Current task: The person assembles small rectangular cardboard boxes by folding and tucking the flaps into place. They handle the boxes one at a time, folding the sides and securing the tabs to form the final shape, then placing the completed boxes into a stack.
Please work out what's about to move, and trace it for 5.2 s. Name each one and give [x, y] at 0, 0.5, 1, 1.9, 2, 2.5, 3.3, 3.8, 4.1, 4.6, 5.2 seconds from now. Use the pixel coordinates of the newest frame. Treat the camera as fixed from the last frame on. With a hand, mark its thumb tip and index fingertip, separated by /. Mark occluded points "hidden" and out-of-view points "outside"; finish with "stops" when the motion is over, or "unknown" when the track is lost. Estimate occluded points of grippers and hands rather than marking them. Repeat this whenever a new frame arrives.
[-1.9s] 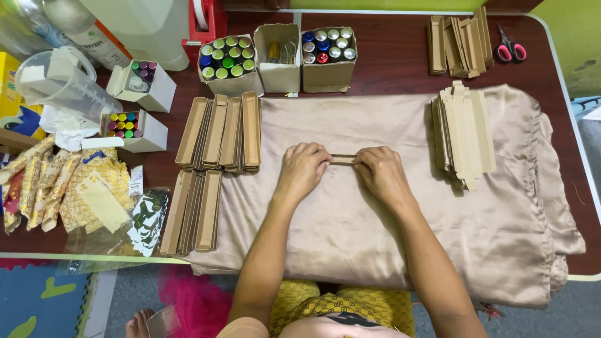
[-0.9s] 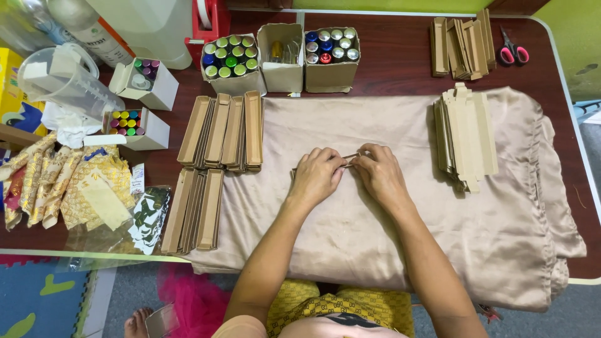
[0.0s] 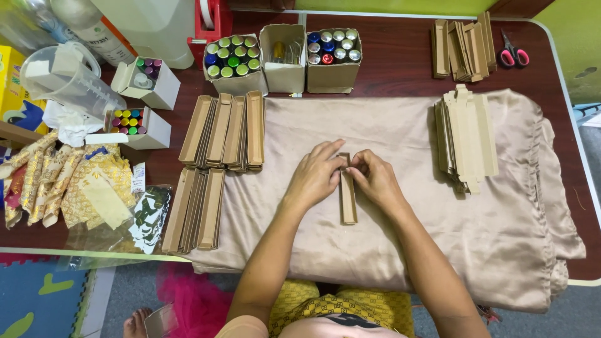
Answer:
narrow brown cardboard tray: [347, 189] [344, 170] [342, 164] [328, 164] [328, 163] [336, 170] [354, 182] [343, 160] [343, 159] [339, 162] [334, 151]
left hand: [337, 174]/[344, 166] [330, 174]/[329, 168] [332, 171]/[332, 169] [343, 172]/[341, 170] [344, 173]/[343, 170] [346, 175]/[348, 168] [340, 177]/[342, 170] [326, 165]/[329, 162] [331, 169]/[332, 161] [336, 171]/[334, 167] [336, 172]/[338, 167]
right hand: [350, 172]/[352, 163] [343, 187]/[349, 176] [356, 173]/[358, 169] [355, 175]/[358, 171] [355, 175]/[357, 171] [363, 166]/[362, 159] [348, 177]/[349, 171] [357, 170]/[358, 168] [360, 169]/[362, 165] [354, 172]/[360, 169] [346, 185]/[348, 180]

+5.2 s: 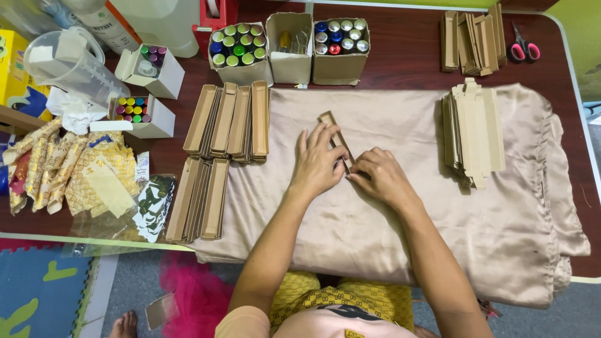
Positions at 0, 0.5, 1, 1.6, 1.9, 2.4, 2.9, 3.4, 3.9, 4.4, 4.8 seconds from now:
narrow brown cardboard tray: [339, 144] [360, 139] [350, 157] [338, 148] [350, 139] [353, 154] [349, 155] [342, 155] [351, 154] [353, 146] [355, 148]
left hand: [341, 164]/[343, 160] [349, 172]/[345, 161] [343, 168]/[343, 164] [344, 164]/[344, 160] [347, 166]/[350, 157] [338, 164]/[340, 161] [338, 163]/[337, 160] [342, 166]/[340, 163] [337, 161]/[339, 158] [318, 153]/[327, 132] [327, 156]/[330, 151]
right hand: [350, 178]/[353, 173] [354, 174]/[350, 160] [357, 168]/[362, 165] [353, 178]/[359, 170] [351, 179]/[354, 169] [366, 164]/[369, 157] [363, 165]/[368, 162] [357, 170]/[365, 167] [368, 166]/[372, 162] [382, 156]/[384, 150] [378, 157]/[382, 150]

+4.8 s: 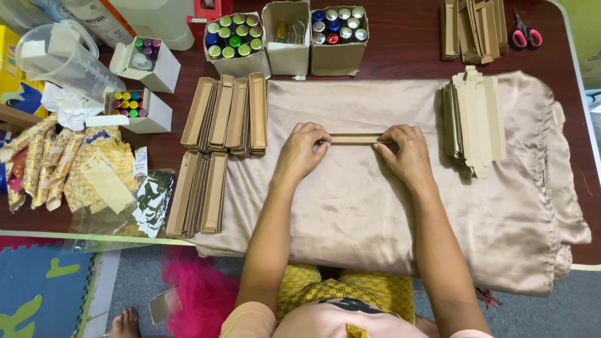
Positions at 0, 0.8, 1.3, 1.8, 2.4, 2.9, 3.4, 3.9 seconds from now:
narrow brown cardboard tray: [354, 139] [354, 147] [353, 147] [349, 145] [352, 127] [243, 97] [235, 107] [235, 108]
left hand: [325, 147]/[328, 143] [342, 155]/[345, 152] [344, 156]/[344, 150] [339, 152]/[341, 150] [326, 151]/[331, 148] [246, 140]/[242, 131] [242, 136]/[234, 130] [245, 133]/[230, 124]
right hand: [377, 148]/[381, 141] [363, 155]/[367, 152] [360, 157]/[364, 150] [360, 154]/[360, 151] [366, 143]/[387, 124] [373, 136]/[384, 123] [374, 135]/[382, 125] [377, 134]/[382, 126]

